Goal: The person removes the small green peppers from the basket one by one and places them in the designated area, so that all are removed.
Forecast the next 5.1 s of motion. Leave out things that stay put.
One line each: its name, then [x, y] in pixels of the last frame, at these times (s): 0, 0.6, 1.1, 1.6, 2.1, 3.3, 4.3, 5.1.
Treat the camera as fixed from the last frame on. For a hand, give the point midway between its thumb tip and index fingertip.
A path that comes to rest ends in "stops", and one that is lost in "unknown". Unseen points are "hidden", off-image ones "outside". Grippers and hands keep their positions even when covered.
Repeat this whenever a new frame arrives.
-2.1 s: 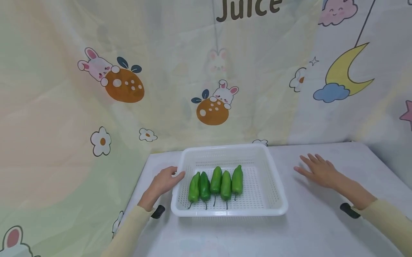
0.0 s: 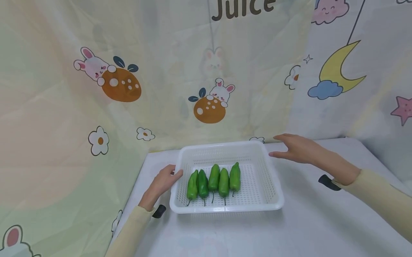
small green pepper: [235, 177] [235, 177] [235, 177] [235, 177] [235, 177] [237, 180] [239, 174] [238, 168]
right hand: [274, 148] [259, 149] [245, 154] [239, 164] [239, 170] [235, 175] [236, 171] [238, 165]

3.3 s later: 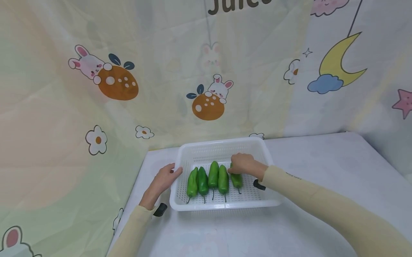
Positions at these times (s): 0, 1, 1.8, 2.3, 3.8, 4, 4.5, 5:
small green pepper: [236, 177] [238, 171] [238, 166] [245, 158] [274, 150] [278, 150] [285, 153] [286, 162]
right hand: [234, 172] [236, 168] [237, 162] [246, 155] [274, 145] [279, 145] [285, 150] [287, 159]

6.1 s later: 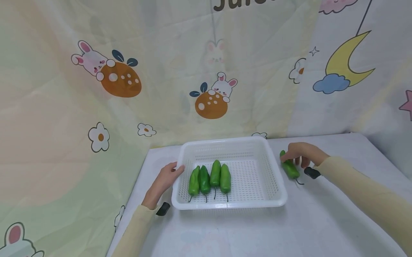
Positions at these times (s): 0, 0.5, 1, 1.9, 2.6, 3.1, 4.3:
right hand: [290, 162] [289, 162] [288, 162] [289, 160] [286, 152] [286, 152] [260, 151]

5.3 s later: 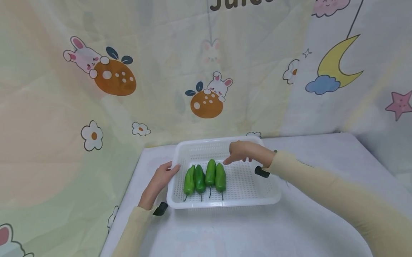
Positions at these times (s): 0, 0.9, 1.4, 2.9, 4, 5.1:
small green pepper: [220, 178] [220, 178] [220, 179] [227, 178] [227, 175] [230, 170]
right hand: [230, 162] [223, 170] [221, 173] [226, 173] [228, 170] [230, 167]

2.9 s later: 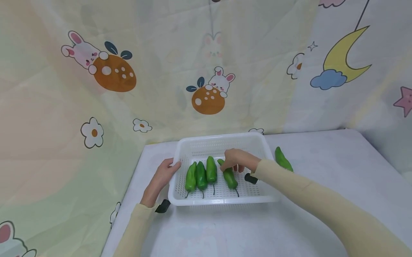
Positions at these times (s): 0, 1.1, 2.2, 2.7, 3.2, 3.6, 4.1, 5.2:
small green pepper: [229, 175] [229, 172] [232, 168] [236, 163] [244, 158] [252, 156] [265, 154] [301, 159]
right hand: [228, 170] [230, 167] [232, 164] [236, 160] [243, 155] [251, 152] [264, 150] [302, 154]

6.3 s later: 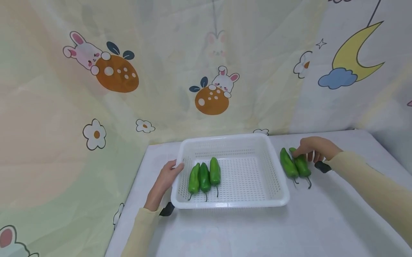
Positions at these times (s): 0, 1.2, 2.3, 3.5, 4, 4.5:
small green pepper: [301, 163] [304, 172] stops
right hand: [302, 156] [303, 158] [295, 154] [272, 148] [256, 151] [244, 158]

